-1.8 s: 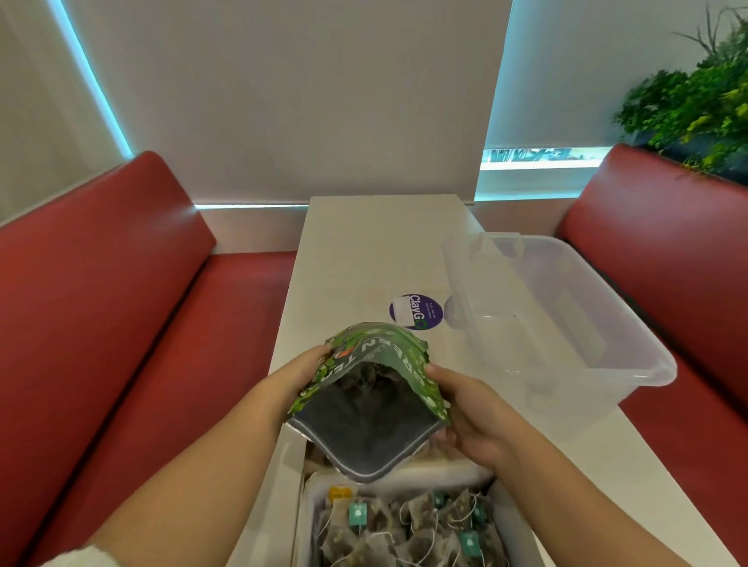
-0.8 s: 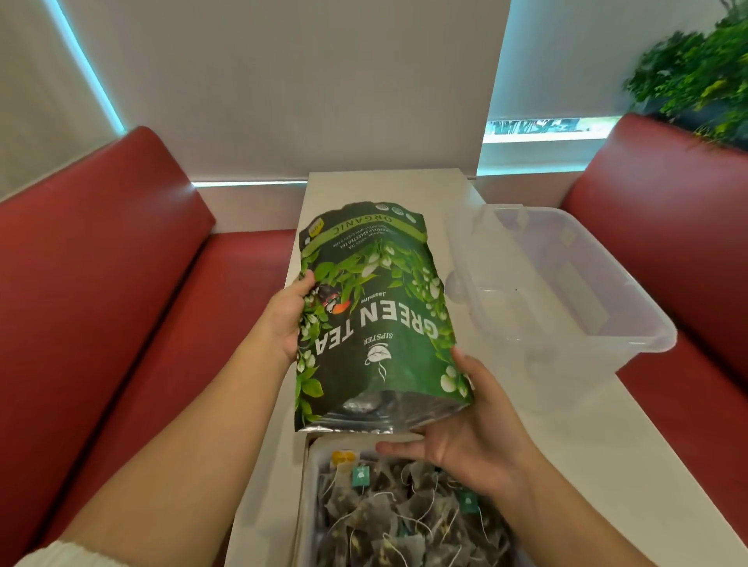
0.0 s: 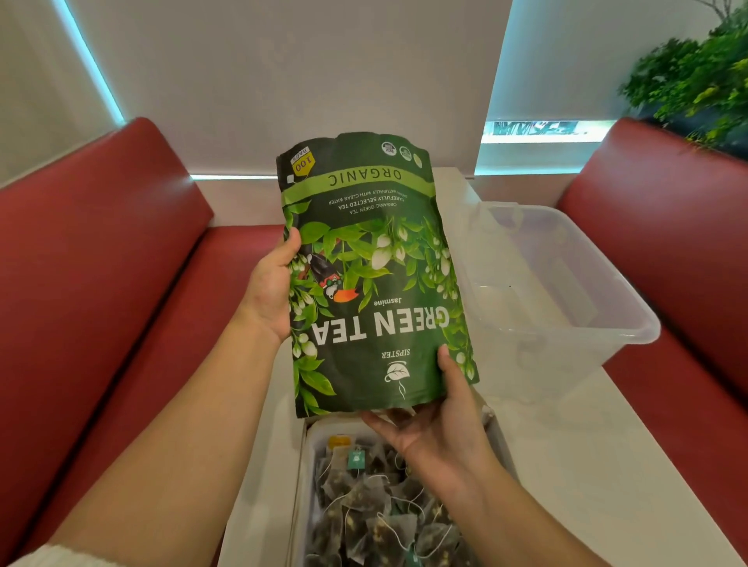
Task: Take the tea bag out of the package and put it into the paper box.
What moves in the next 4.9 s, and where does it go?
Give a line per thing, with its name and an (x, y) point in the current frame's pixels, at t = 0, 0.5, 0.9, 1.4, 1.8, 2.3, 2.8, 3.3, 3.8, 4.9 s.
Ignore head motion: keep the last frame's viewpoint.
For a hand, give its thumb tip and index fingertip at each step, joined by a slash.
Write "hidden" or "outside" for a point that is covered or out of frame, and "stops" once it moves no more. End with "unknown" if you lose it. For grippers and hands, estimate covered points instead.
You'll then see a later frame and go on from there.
green tea pouch: (372, 276) (379, 247) (377, 285) (376, 359) (384, 368) (385, 334) (376, 261) (372, 345) (376, 360) (391, 361)
left hand: (303, 233)/(337, 227) (307, 211)/(335, 192) (308, 248)/(326, 232) (327, 317)/(290, 293) (352, 325)/(337, 308) (333, 276)/(322, 247) (313, 203)/(288, 154) (320, 292)/(318, 264) (394, 449)/(399, 368) (385, 359)/(389, 377)
right hand: (437, 346)/(400, 345) (443, 334)/(404, 329) (418, 361)/(404, 352) (413, 398)/(403, 388) (413, 399)/(403, 390) (413, 382)/(399, 375) (428, 351)/(401, 346) (412, 384)/(399, 375) (410, 388)/(395, 384) (424, 443)/(414, 426)

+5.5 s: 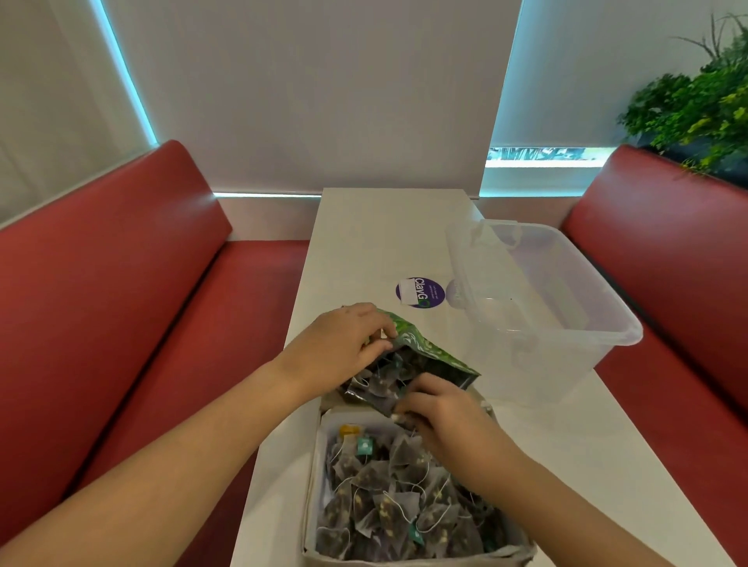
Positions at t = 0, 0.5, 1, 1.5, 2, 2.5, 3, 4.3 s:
green tea pouch: (409, 357) (410, 358) (416, 339) (401, 349) (409, 362) (413, 348) (414, 343) (414, 363)
bunch of pyramid tea bags: (400, 409) (433, 478) (432, 476) hidden hidden hidden hidden hidden
bunch of pyramid tea bags: hidden hidden hidden (388, 377) (432, 469) (431, 475) hidden hidden
bunch of pyramid tea bags: hidden hidden hidden hidden hidden hidden (381, 372) (417, 464)
left hand: (392, 340)/(397, 333) (371, 327)/(418, 310) (373, 324)/(425, 305) (367, 328)/(414, 307) (372, 329)/(417, 311) (378, 328)/(421, 311) (383, 323)/(421, 307) (383, 330)/(421, 315)
right hand: (406, 416)/(389, 408) (445, 495)/(421, 484) (379, 374)/(362, 346) (398, 402)/(380, 390) (441, 469)/(418, 461) (397, 388)/(373, 362) (394, 376)/(384, 376) (439, 474)/(409, 453)

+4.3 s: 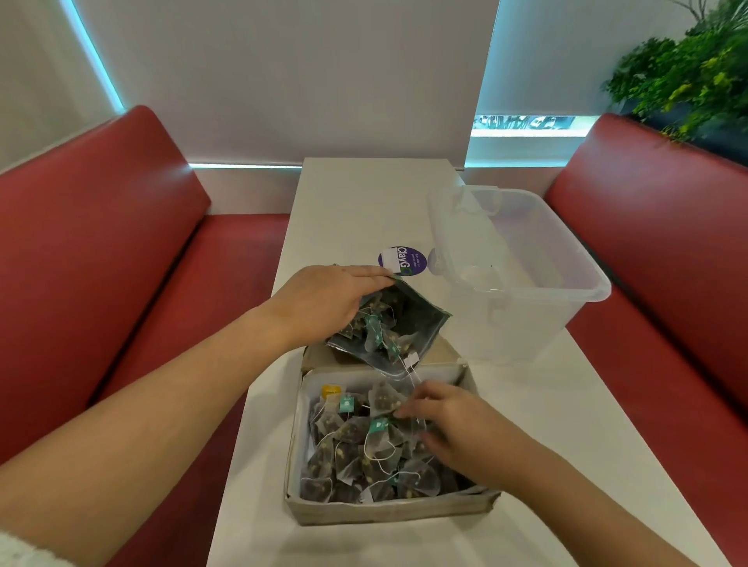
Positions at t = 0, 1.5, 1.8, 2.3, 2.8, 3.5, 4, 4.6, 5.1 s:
green tea pouch: (392, 321) (394, 306) (392, 314) (388, 317) (388, 319) (388, 315) (390, 308) (391, 321) (384, 320)
bunch of pyramid tea bags: hidden (379, 341) (395, 386) (395, 412) (331, 444) (335, 444) hidden hidden hidden
bunch of pyramid tea bags: hidden hidden (385, 339) (377, 344) (381, 344) (380, 347) (383, 354) (399, 413) (389, 416)
right hand: (416, 423)/(387, 405) (397, 379)/(381, 368) (412, 420)/(398, 417) (415, 420)/(416, 407) (350, 440)/(331, 424) (393, 369)/(382, 364) (388, 354)/(374, 357) (424, 438)/(400, 428) (389, 413)/(374, 396)

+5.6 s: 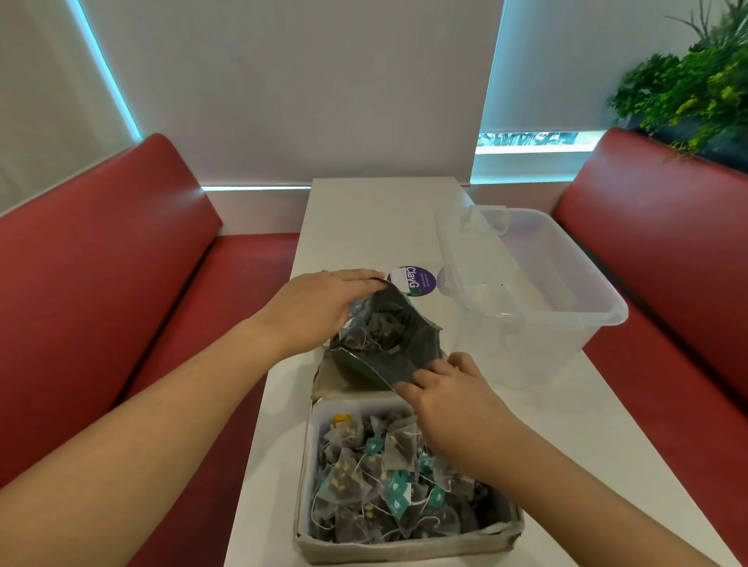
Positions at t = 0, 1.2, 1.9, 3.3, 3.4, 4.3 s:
green tea pouch: (386, 333) (398, 315) (403, 324) (396, 328) stops
bunch of pyramid tea bags: hidden hidden hidden (420, 435) (423, 451) (426, 463)
left hand: (347, 296)/(390, 278) (361, 291)/(405, 275) (363, 297)/(411, 281) (365, 297)/(403, 278) (365, 296)/(402, 276) (370, 305)/(409, 285)
right hand: (418, 404)/(393, 375) (365, 366)/(350, 311) (351, 341)/(361, 328) (429, 465)/(407, 440) (433, 469)/(402, 433) (405, 379)/(385, 372)

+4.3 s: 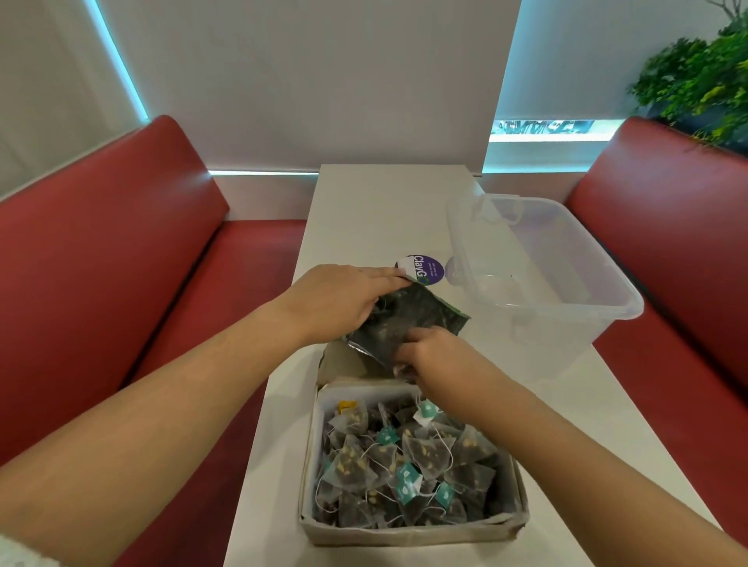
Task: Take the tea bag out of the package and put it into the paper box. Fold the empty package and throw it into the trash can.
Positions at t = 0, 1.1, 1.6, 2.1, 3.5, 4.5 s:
green tea pouch: (404, 318) (425, 310) (419, 309) (426, 310) (391, 304) (403, 157)
left hand: (377, 292)/(418, 273) (385, 285)/(443, 266) (378, 284)/(432, 266) (380, 288)/(432, 268) (334, 280)/(386, 250) (198, 275)/(222, 235)

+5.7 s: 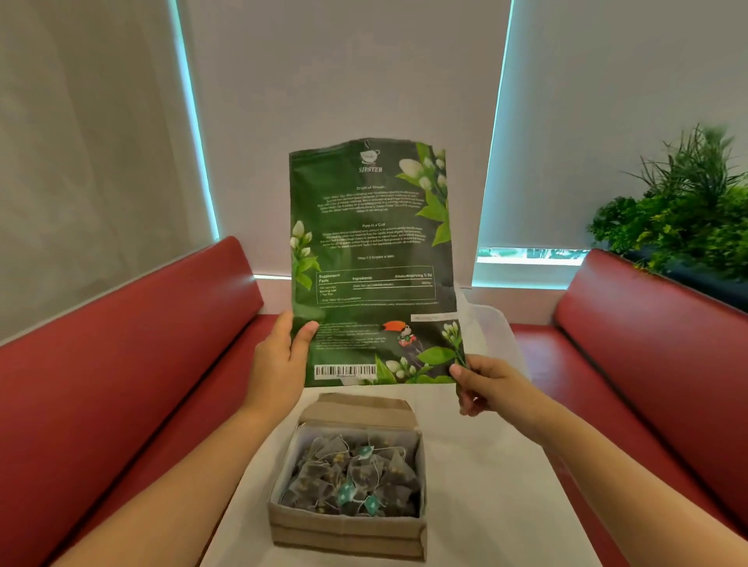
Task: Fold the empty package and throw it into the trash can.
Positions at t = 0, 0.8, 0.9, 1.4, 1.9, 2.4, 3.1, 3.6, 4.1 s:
green tea pouch: (374, 264) (404, 313) (404, 316) (427, 390) (375, 421) outside outside outside outside
left hand: (311, 320)/(314, 327) (330, 326)/(338, 328) (335, 328)/(347, 324) (343, 350)/(357, 361) (302, 409)/(283, 380) (195, 490)/(191, 428) outside outside outside
right hand: (449, 368)/(460, 388) (469, 338)/(452, 328) (474, 328)/(458, 322) (502, 341)/(488, 335) (434, 409)/(423, 373) (214, 515)/(214, 496) outside outside outside

